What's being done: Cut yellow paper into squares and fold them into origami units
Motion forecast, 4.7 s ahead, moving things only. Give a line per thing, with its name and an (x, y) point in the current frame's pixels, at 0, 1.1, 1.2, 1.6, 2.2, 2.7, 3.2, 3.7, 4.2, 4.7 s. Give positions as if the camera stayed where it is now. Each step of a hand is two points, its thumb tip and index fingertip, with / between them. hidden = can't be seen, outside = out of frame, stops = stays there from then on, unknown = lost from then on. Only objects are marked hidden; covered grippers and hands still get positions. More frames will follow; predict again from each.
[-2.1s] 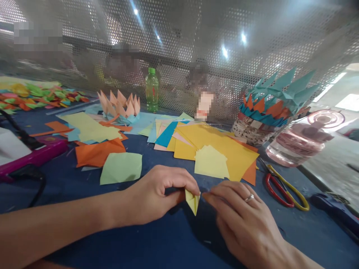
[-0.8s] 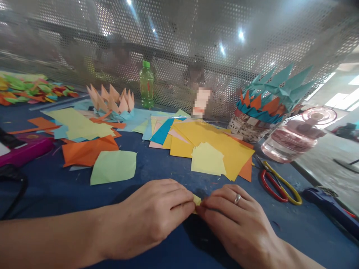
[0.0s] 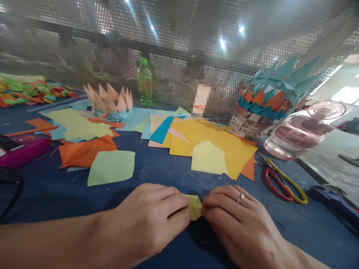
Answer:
left hand: (184, 217)/(196, 217) (188, 203)/(187, 215) (187, 202)/(185, 214) (184, 203)/(182, 212) (183, 202)/(183, 208) (179, 202)/(185, 203) (181, 209)/(189, 216) (178, 223)/(193, 223) (180, 221)/(193, 222) (178, 219)/(189, 224)
right hand: (213, 211)/(206, 221) (205, 208)/(206, 217) (205, 210)/(207, 217) (205, 210)/(207, 218) (206, 211)/(203, 206) (205, 210)/(187, 209) (212, 216)/(190, 216) (211, 217)/(193, 219) (213, 219)/(203, 228) (216, 215)/(208, 226)

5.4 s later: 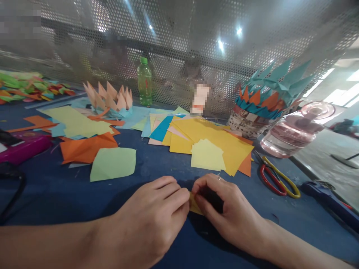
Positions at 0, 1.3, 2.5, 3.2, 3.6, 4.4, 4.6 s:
left hand: (178, 213)/(187, 216) (189, 230)/(202, 225) (181, 238)/(195, 235) (184, 237)/(204, 225) (190, 245)/(199, 231) (187, 225)/(190, 232) (185, 223)/(188, 234)
right hand: (204, 196)/(196, 198) (207, 208)/(201, 214) (200, 206)/(202, 210) (201, 205)/(203, 210) (200, 205)/(202, 210) (203, 201)/(203, 200) (207, 198)/(205, 201)

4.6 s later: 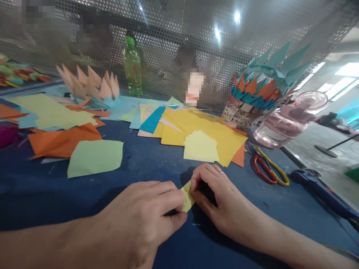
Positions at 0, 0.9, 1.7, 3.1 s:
small pale yellow origami paper: (187, 197) (187, 197) (188, 197) (195, 183)
left hand: (175, 218)/(178, 228) (172, 240)/(181, 235) (159, 232)/(173, 240) (186, 186)/(190, 184)
right hand: (199, 190)/(197, 193) (193, 193)/(192, 187) (194, 183)/(194, 182) (210, 173)/(209, 175)

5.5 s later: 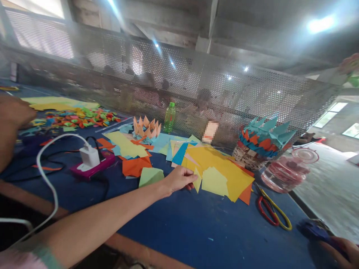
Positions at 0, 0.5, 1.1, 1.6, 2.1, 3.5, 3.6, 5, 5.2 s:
small pale yellow origami paper: (197, 180) (202, 188) (195, 175) (194, 175) (197, 178) (205, 202) (204, 201) (208, 197) (207, 198)
blue hot glue gun: hidden hidden (272, 194) (274, 189) hidden (321, 238) stops
left hand: (200, 178)/(193, 185) (205, 185)/(199, 193) (200, 172)/(193, 177) (198, 171)/(192, 175) (198, 173)/(197, 179) (206, 201)/(205, 203) (206, 200)/(205, 202) (211, 196)/(201, 195) (210, 196)/(202, 195)

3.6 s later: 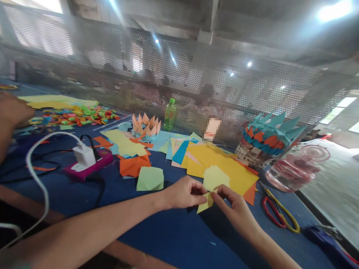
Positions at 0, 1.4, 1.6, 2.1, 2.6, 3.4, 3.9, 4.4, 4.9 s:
small pale yellow origami paper: (206, 203) (210, 198) (209, 199) (207, 202) (208, 204) (210, 204) (209, 205) (209, 201) (208, 195)
left hand: (207, 202)/(207, 204) (213, 197)/(202, 196) (212, 198)/(203, 196) (214, 197)/(209, 193) (212, 197)/(204, 195) (212, 198)/(205, 196) (210, 199)/(208, 190) (212, 194)/(204, 190) (213, 187)/(202, 185)
right hand: (213, 192)/(216, 201) (212, 198)/(214, 196) (211, 198)/(212, 198) (210, 201)/(210, 190) (212, 202)/(213, 205) (215, 199)/(222, 203) (212, 201)/(210, 197) (214, 200)/(215, 202) (219, 193)/(221, 199)

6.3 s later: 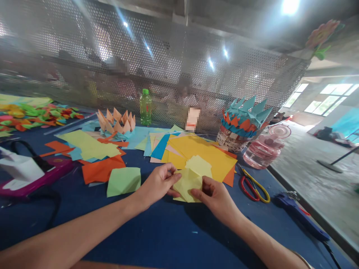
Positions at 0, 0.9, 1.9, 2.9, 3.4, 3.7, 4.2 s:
small pale yellow origami paper: (187, 185) (188, 192) (176, 168) (188, 178) (191, 178) (189, 183) (188, 187)
left hand: (188, 177)/(177, 176) (184, 173)/(180, 182) (175, 157)/(172, 161) (183, 181)/(184, 182) (178, 179)/(182, 184) (177, 187)/(180, 192) (181, 183)/(177, 186)

